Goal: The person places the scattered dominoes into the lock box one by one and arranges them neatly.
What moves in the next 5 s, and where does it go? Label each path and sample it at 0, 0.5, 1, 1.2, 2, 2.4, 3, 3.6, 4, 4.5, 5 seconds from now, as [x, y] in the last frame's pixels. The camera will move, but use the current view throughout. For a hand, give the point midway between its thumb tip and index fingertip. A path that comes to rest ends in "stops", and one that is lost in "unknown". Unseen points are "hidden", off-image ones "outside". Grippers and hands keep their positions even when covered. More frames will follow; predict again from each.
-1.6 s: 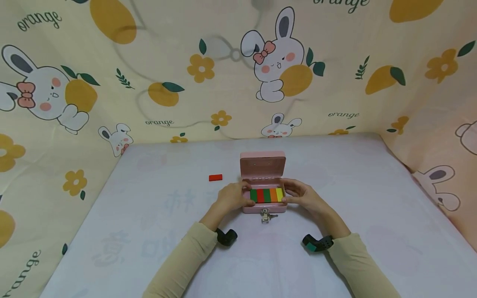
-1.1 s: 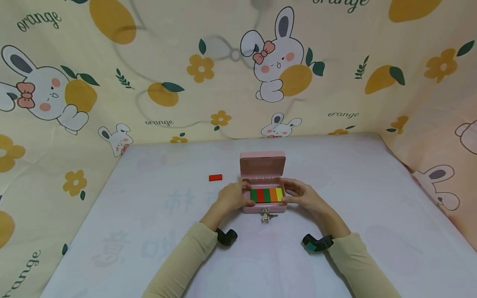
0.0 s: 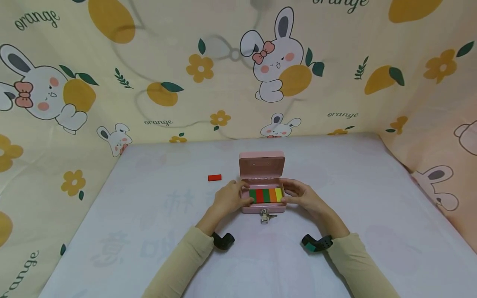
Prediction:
left hand: [256, 194] [252, 189] [246, 185] [243, 183] [229, 179] [223, 177] [218, 179] stops

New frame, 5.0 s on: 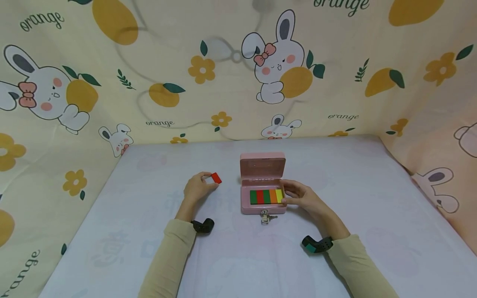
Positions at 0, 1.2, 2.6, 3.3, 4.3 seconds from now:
red domino: [216, 178] [218, 182] [225, 187] [231, 191] [241, 192]
left hand: [219, 179] [221, 183] [227, 189] [234, 192] [244, 193]

